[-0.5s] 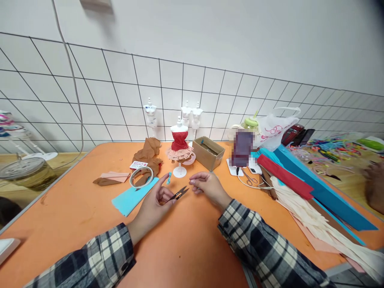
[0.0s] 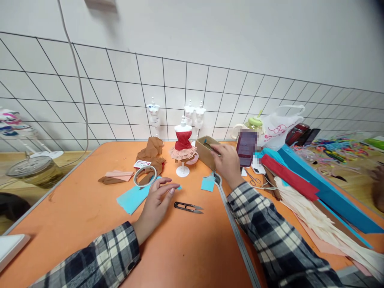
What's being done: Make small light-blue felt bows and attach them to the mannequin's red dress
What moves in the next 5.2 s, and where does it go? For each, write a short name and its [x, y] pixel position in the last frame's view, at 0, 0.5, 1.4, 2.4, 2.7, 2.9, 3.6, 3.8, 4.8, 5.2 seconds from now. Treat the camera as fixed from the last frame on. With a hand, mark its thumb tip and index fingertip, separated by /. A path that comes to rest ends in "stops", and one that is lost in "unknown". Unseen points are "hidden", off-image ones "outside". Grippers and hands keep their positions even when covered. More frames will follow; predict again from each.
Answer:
small light-blue bow: [179, 188] [186, 205] [187, 197] [186, 205] [186, 204] [185, 202] [186, 202] [185, 202] [185, 202] [186, 207]
left hand: [174, 190]/[180, 187] [181, 203]/[187, 204] [188, 203]/[186, 206] [188, 208]/[186, 208] [186, 202]/[184, 209] [185, 201]/[183, 207] [187, 205]/[185, 209] [187, 205]/[186, 210] [184, 202]/[184, 206] [189, 209]/[185, 213]
right hand: [214, 154]/[210, 150] [186, 201]/[187, 205] [188, 203]/[188, 204] [189, 202]/[188, 203] [188, 204]/[190, 204] [187, 203]/[189, 201] [188, 202]/[189, 202] [188, 203]/[188, 202] [189, 206]/[190, 209] [190, 209]/[191, 212]

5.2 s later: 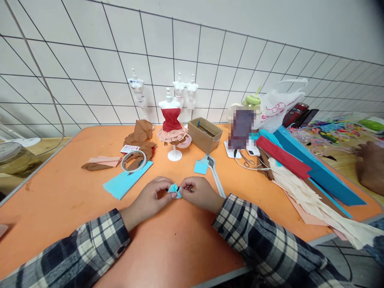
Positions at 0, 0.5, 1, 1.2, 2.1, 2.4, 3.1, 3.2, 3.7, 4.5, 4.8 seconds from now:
small light-blue bow: [175, 190] [175, 189] [172, 199] [171, 203] [174, 190] [175, 190] [174, 184] [174, 184] [168, 168] [179, 139] [176, 136]
left hand: [178, 192]/[175, 197] [177, 193]/[176, 196] [172, 204]/[174, 208] [170, 207]/[173, 211] [177, 191]/[174, 194] [178, 191]/[174, 196] [174, 187]/[172, 190] [174, 186]/[171, 189] [166, 172]/[164, 170] [175, 153]/[170, 146] [178, 147]/[177, 141]
right hand: [181, 192]/[181, 195] [179, 185]/[179, 184] [175, 198]/[171, 198] [176, 200]/[175, 201] [177, 189]/[178, 190] [177, 190]/[177, 189] [175, 186]/[179, 186] [175, 185]/[179, 184] [182, 160]/[184, 158] [182, 134]/[183, 134] [179, 131]/[180, 130]

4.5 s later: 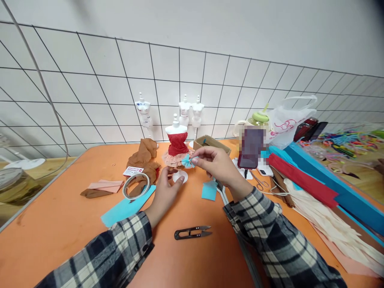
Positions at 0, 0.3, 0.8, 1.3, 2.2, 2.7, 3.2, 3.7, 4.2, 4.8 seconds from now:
small light-blue felt strip: [209, 191] [209, 191] [209, 191] [209, 191] [209, 191] [209, 191] [209, 191] [203, 195] [198, 201] [176, 210]
left hand: [182, 176]/[177, 168] [185, 169]/[183, 161] [182, 171]/[185, 172] [182, 172]/[185, 172] [181, 174]/[185, 176] [181, 173]/[184, 174] [181, 173]/[184, 173] [182, 174]/[180, 174] [174, 191]/[171, 189] [185, 211]/[182, 206]
right hand: [192, 161]/[193, 160] [188, 156]/[189, 154] [186, 156]/[190, 153] [188, 156]/[192, 155] [193, 166]/[182, 158] [192, 167]/[185, 157] [198, 165]/[192, 157] [200, 197]/[202, 192] [194, 205]/[191, 195] [187, 217]/[181, 210]

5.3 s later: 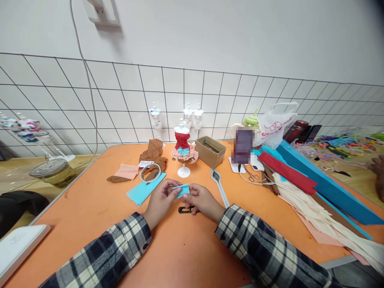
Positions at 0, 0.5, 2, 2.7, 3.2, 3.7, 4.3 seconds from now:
black thread snips: [187, 210] [187, 210] [187, 210] [191, 203] [196, 192] [202, 193] [200, 187]
small light-blue felt strip: [183, 190] [182, 194] [180, 187] [170, 186] [170, 191] [181, 205] [173, 196]
left hand: [180, 187]/[177, 187] [191, 197]/[185, 194] [178, 188]/[172, 192] [171, 178]/[169, 182] [174, 184]/[170, 179] [183, 199]/[186, 188] [182, 191]/[181, 194]
right hand: [184, 195]/[185, 192] [191, 197]/[188, 196] [204, 189]/[199, 182] [196, 200]/[194, 202] [202, 199]/[195, 192] [192, 188]/[196, 190] [196, 191]/[194, 191]

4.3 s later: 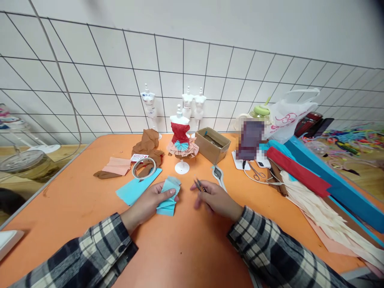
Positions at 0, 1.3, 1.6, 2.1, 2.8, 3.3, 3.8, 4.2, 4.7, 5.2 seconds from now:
black thread snips: [200, 188] [187, 202] [186, 203] [186, 203] [193, 211] [185, 207] [185, 207] [185, 205] [185, 200] [185, 199]
small light-blue felt strip: [169, 197] [175, 201] [176, 201] [175, 203] [176, 204] [176, 205] [177, 205] [177, 205] [179, 200] [178, 200]
left hand: [179, 192]/[178, 194] [184, 203]/[183, 196] [184, 205]/[184, 196] [181, 203]/[186, 185] [182, 201]/[188, 183] [184, 207]/[186, 182] [184, 208]/[186, 182] [185, 205]/[184, 179] [181, 201]/[177, 183] [182, 202]/[180, 190]
right hand: [195, 193]/[193, 191] [185, 200]/[191, 207] [185, 201]/[191, 207] [185, 202]/[189, 210] [186, 199]/[188, 212] [184, 203]/[188, 211] [184, 205]/[189, 210] [183, 203]/[188, 208] [185, 200]/[193, 207] [187, 199]/[191, 208]

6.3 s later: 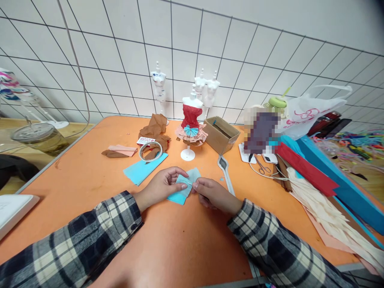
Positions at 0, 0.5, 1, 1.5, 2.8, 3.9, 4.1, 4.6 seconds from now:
left hand: [189, 186]/[187, 178] [189, 187]/[187, 177] [189, 187]/[188, 178] [189, 187]/[187, 178] [187, 182]/[187, 169] [188, 187]/[191, 173] stops

